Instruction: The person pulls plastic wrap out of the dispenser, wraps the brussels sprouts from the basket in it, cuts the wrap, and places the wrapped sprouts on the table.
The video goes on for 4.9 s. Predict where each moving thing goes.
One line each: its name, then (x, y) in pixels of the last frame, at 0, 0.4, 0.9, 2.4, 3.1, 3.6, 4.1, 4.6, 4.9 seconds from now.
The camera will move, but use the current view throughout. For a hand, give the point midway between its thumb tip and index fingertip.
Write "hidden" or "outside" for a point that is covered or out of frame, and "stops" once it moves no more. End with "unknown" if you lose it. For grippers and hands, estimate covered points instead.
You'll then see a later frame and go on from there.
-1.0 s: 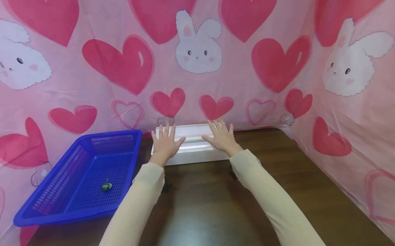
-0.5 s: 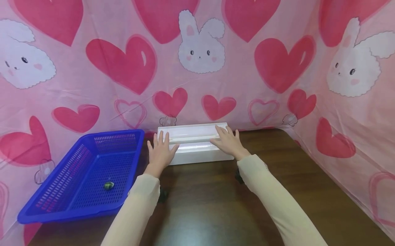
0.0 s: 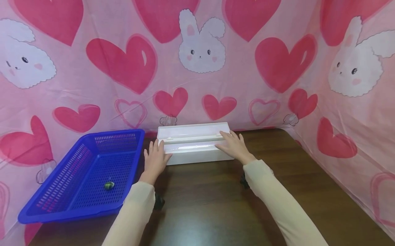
left hand: (166, 148) (162, 149) (161, 150) (159, 143) (157, 140) (155, 139) (152, 140) (149, 143) (148, 153)
right hand: (218, 139) (223, 144) (226, 144) (231, 136) (233, 135) (236, 134) (239, 135) (243, 138) (245, 148)

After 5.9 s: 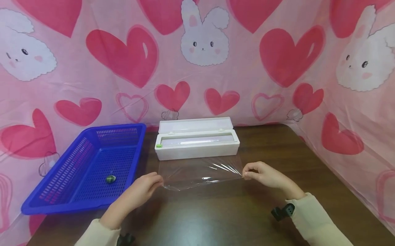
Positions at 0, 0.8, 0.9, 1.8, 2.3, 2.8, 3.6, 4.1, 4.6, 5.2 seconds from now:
left hand: (162, 187) (163, 194) (164, 193) (167, 190) (167, 186) (164, 189) (167, 186) (150, 162) (95, 145) (104, 169)
right hand: (244, 178) (237, 184) (236, 183) (237, 181) stops

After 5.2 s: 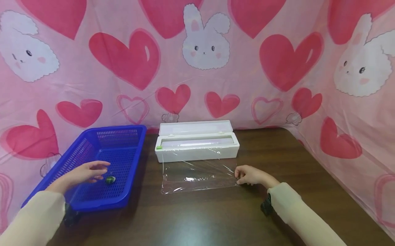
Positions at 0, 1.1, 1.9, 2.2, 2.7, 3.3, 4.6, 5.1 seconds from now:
green brussels sprout: (110, 180) (108, 181) (109, 160) (127, 143) (178, 142) (200, 162) (206, 177) (206, 175)
left hand: (104, 170) (105, 183) (107, 161) (124, 142) (177, 141) (200, 164) (207, 180) (193, 183)

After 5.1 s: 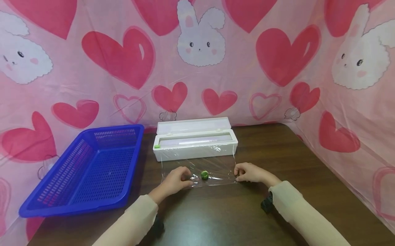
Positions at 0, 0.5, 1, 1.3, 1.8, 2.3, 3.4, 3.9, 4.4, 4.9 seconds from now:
clear plastic wrap sheet: (200, 170) (199, 170) (198, 172) (198, 169) (197, 166) (196, 168) (197, 167) (199, 165) (197, 162) (197, 161)
left hand: (192, 181) (175, 191) (167, 191) (166, 184) (166, 176) (166, 174) (170, 179) (194, 175) (202, 175) (200, 172)
right hand: (237, 179) (234, 182) (234, 183) (233, 178) (232, 170) (230, 168) (229, 171) (213, 170) (204, 174) (203, 171)

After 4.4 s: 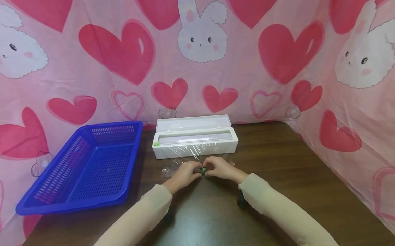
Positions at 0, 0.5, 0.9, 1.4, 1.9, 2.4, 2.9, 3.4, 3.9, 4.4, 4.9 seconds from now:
green brussels sprout: (203, 170) (202, 168) (201, 166) (202, 164) stops
left hand: (202, 173) (200, 171) (198, 167) (199, 167) (197, 165) (197, 164) (176, 147) (156, 145) stops
right hand: (204, 173) (202, 170) (201, 165) (203, 166) (202, 165) (203, 163) (198, 155) (179, 143) (162, 141) (156, 145) (158, 144)

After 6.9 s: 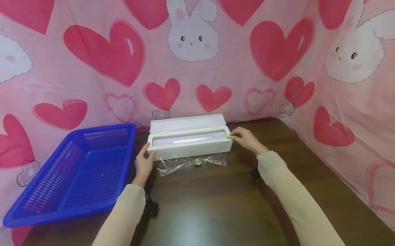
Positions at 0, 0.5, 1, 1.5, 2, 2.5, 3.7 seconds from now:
left hand: (151, 147) (151, 147) (154, 148) (156, 154) (156, 159) (161, 164) (195, 161)
right hand: (231, 137) (230, 136) (223, 143) (225, 147) (226, 160) (231, 167) (199, 161)

